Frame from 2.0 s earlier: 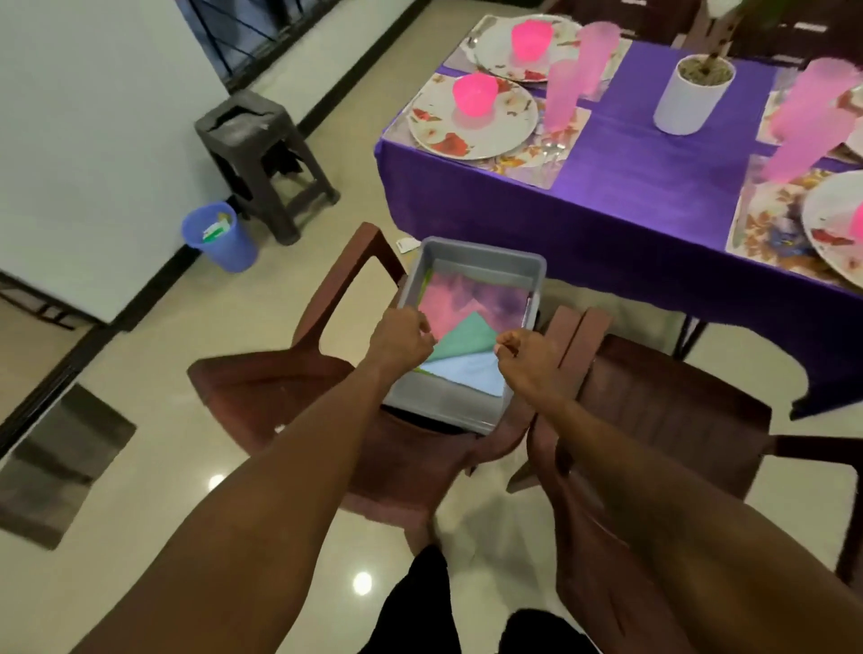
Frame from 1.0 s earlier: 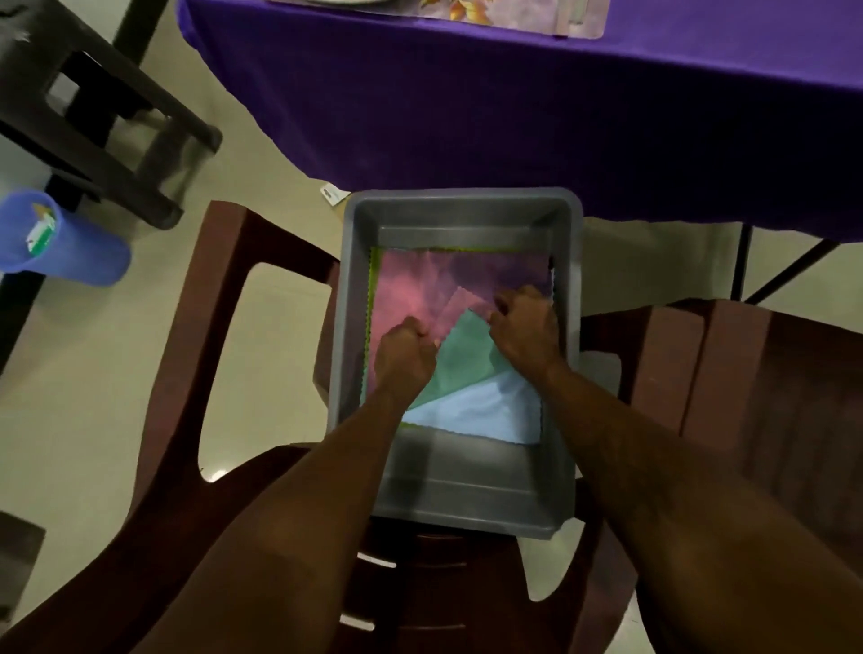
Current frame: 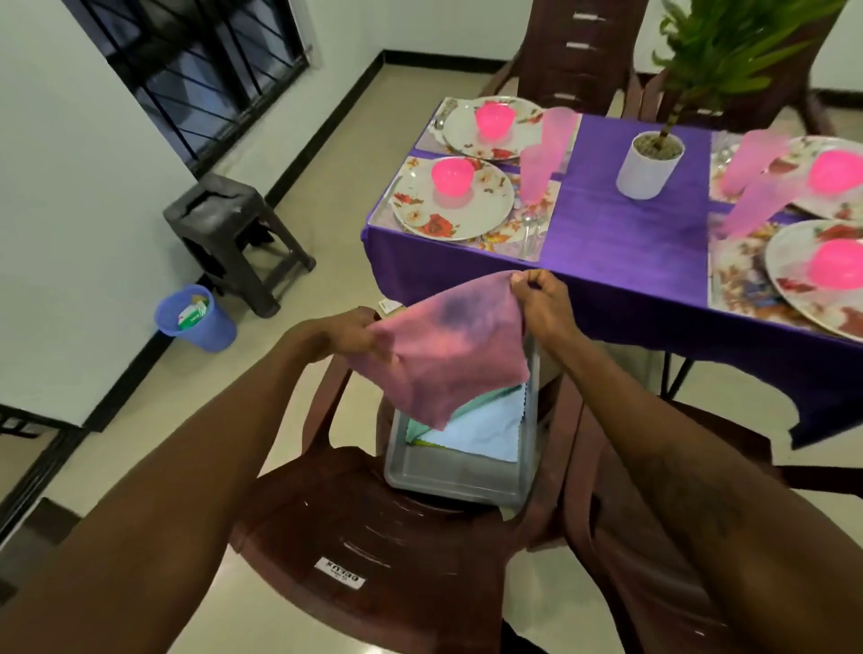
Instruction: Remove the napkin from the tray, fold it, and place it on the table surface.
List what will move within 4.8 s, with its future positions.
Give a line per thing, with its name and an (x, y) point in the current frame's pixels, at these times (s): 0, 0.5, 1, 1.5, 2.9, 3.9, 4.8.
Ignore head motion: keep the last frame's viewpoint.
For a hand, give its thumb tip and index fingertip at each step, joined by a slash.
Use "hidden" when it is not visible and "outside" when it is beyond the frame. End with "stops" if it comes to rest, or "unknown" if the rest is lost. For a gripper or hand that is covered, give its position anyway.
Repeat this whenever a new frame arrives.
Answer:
pink cloth napkin: (448, 345) (453, 374) (438, 362) (429, 346) (438, 332) (463, 346) (452, 349)
left hand: (393, 364)/(383, 356) (381, 348)/(392, 360) (371, 335)/(360, 344) (350, 329)/(344, 316) (421, 286)/(412, 286) (407, 321)/(418, 305) (432, 329)/(415, 314)
right hand: (517, 277)/(513, 286) (509, 303)/(513, 311) (517, 317)/(514, 308) (504, 327)/(506, 310) (451, 282)/(457, 279) (475, 324)/(464, 316) (499, 322)/(490, 324)

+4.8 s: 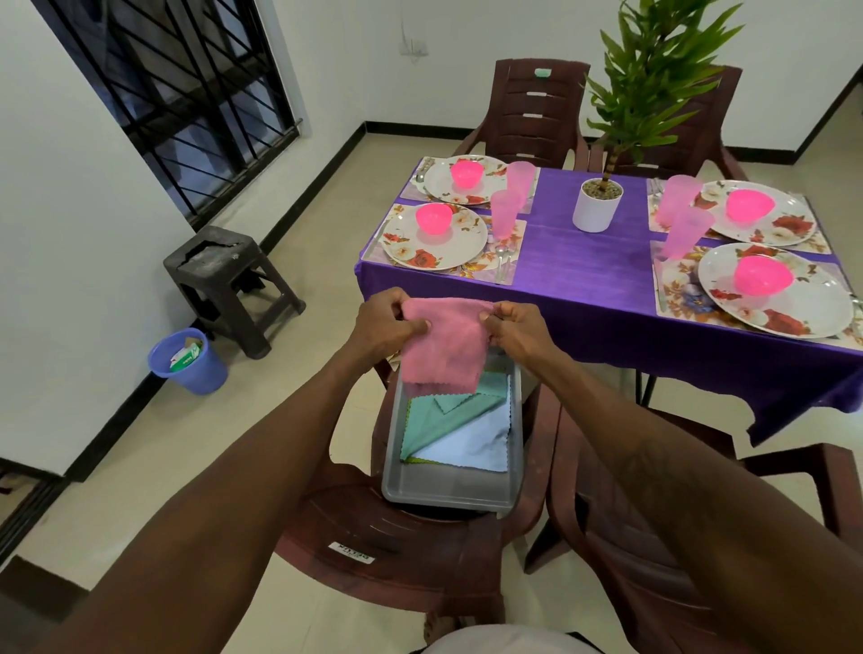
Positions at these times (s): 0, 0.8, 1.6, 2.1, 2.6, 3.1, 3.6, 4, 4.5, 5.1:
pink cloth napkin: (444, 344) (503, 335) (607, 290) (633, 264) (624, 285) stops
teal cloth napkin: (448, 413) (448, 413) (448, 413) (448, 413) (448, 413) (448, 413) (448, 413) (448, 413) (455, 414) (444, 379)
left hand: (427, 326)/(413, 315) (485, 306)/(488, 309) (585, 278)/(594, 275) (611, 264)/(615, 265) (609, 285)/(608, 268) (621, 291)/(622, 271) (530, 324)/(514, 305) (449, 397)/(441, 386) (446, 408)/(440, 397) (462, 337)/(453, 337)
right hand: (481, 319)/(474, 321) (530, 305)/(509, 316) (644, 295)/(638, 284) (674, 266)/(654, 272) (647, 286)/(655, 286) (632, 288)/(640, 274) (549, 308)/(554, 294) (479, 389)/(478, 379) (473, 409)/(470, 399) (477, 337)/(484, 340)

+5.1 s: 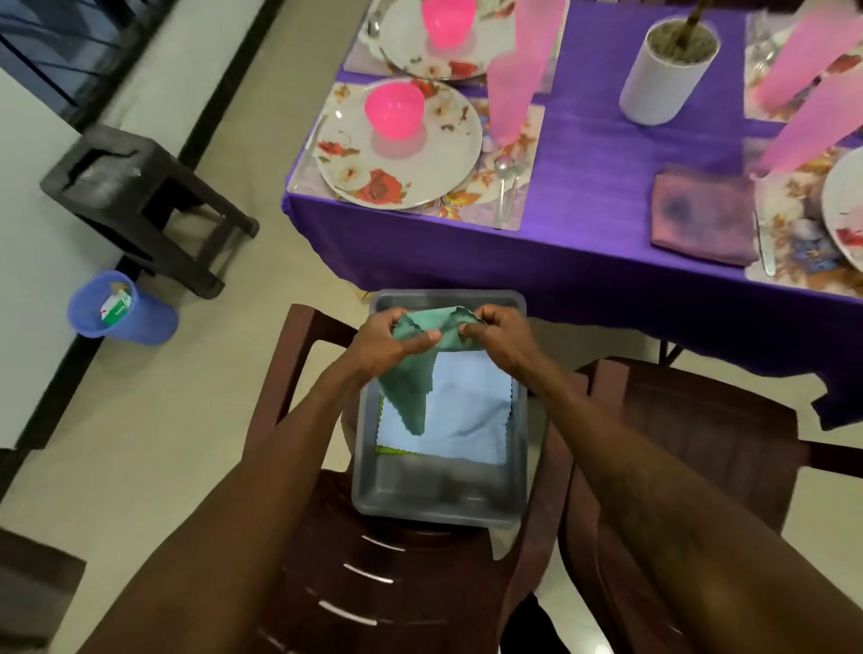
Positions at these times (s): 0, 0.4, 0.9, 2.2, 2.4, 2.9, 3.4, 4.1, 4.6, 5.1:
teal cloth napkin: (423, 353) (451, 351) (459, 372) (458, 305) (458, 303) (478, 331) (478, 312) (496, 301) (543, 271) (567, 198)
left hand: (439, 340)/(427, 332) (381, 364)/(394, 364) (372, 345)/(416, 372) (336, 304)/(332, 296) (339, 285)/(328, 278) (468, 297)/(459, 275) (473, 307)/(473, 292) (462, 302)/(468, 313) (519, 269)/(520, 247) (541, 194)/(539, 166)
right hand: (464, 330)/(474, 337) (517, 291)/(515, 303) (549, 321)/(548, 326) (590, 312)/(599, 315) (577, 290)/(591, 288) (480, 306)/(481, 296) (498, 313)/(492, 285) (571, 267)/(535, 275) (594, 271)/(601, 251) (601, 214)/(624, 185)

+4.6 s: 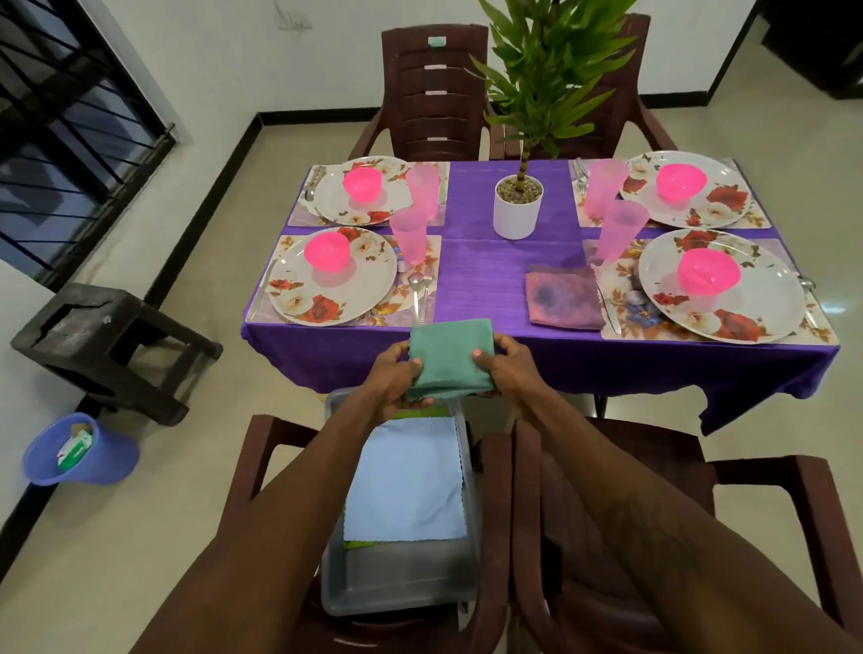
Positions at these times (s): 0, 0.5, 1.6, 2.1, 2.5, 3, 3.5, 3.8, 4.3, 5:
teal cloth napkin: (450, 357) (467, 297) stops
light blue cloth napkin: (407, 479) (407, 479) (407, 479) (407, 479) (407, 479) (405, 473) (367, 470) (373, 494) (388, 488) (299, 538)
left hand: (423, 360)/(422, 344) (441, 302)/(438, 283) (382, 442)/(376, 436) (381, 516)/(349, 509) unknown
right hand: (474, 353)/(480, 338) (486, 310)/(499, 288) (434, 425)/(434, 418) (430, 491)/(446, 476) (434, 505)/(439, 482) (390, 526)/(402, 502) (386, 480)/(382, 492) (375, 454)/(365, 464) (450, 447)/(454, 463) (355, 523)/(369, 481)

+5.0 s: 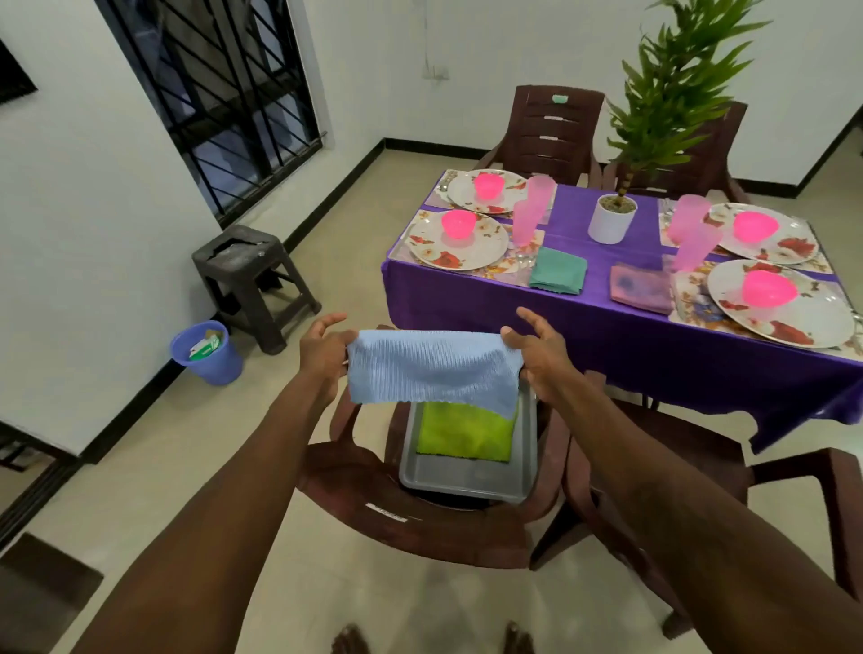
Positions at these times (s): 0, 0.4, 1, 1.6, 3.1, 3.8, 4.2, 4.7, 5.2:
light blue cloth napkin: (434, 368) (336, 322) (270, 255) (285, 176) (431, 102) (540, 120) (577, 168) (576, 203) (579, 202)
left hand: (353, 334)/(353, 321) (240, 305)/(247, 296) (187, 222)/(189, 217) (228, 140)/(228, 144) (435, 87)/(435, 85) (553, 97)/(556, 100) (589, 145)/(591, 151) (597, 184)/(593, 185) (579, 174)/(590, 175)
right hand: (498, 333)/(505, 319) (376, 297)/(387, 281) (306, 218)/(314, 214) (322, 151)/(324, 156) (436, 94)/(438, 89) (545, 108)/(547, 125) (582, 165)/(582, 168) (574, 210)/(574, 204) (575, 194)/(576, 200)

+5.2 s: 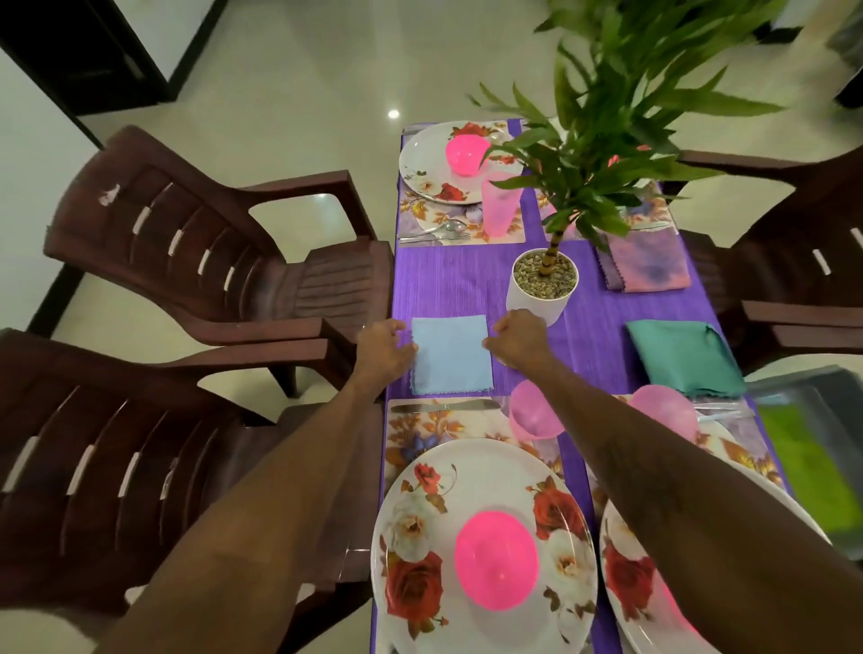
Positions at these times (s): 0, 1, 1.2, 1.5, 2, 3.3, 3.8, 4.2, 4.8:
lime green cloth napkin: (806, 469) (806, 469) (806, 469) (806, 469) (806, 469) (812, 470) outside outside outside
left hand: (417, 344)/(402, 327) (807, 566)/(791, 526) outside outside (845, 497)/(835, 500) (792, 475)/(777, 465) outside outside outside
right hand: (490, 344)/(502, 340) (832, 534)/(829, 529) outside outside outside (836, 459)/(834, 447) outside outside outside

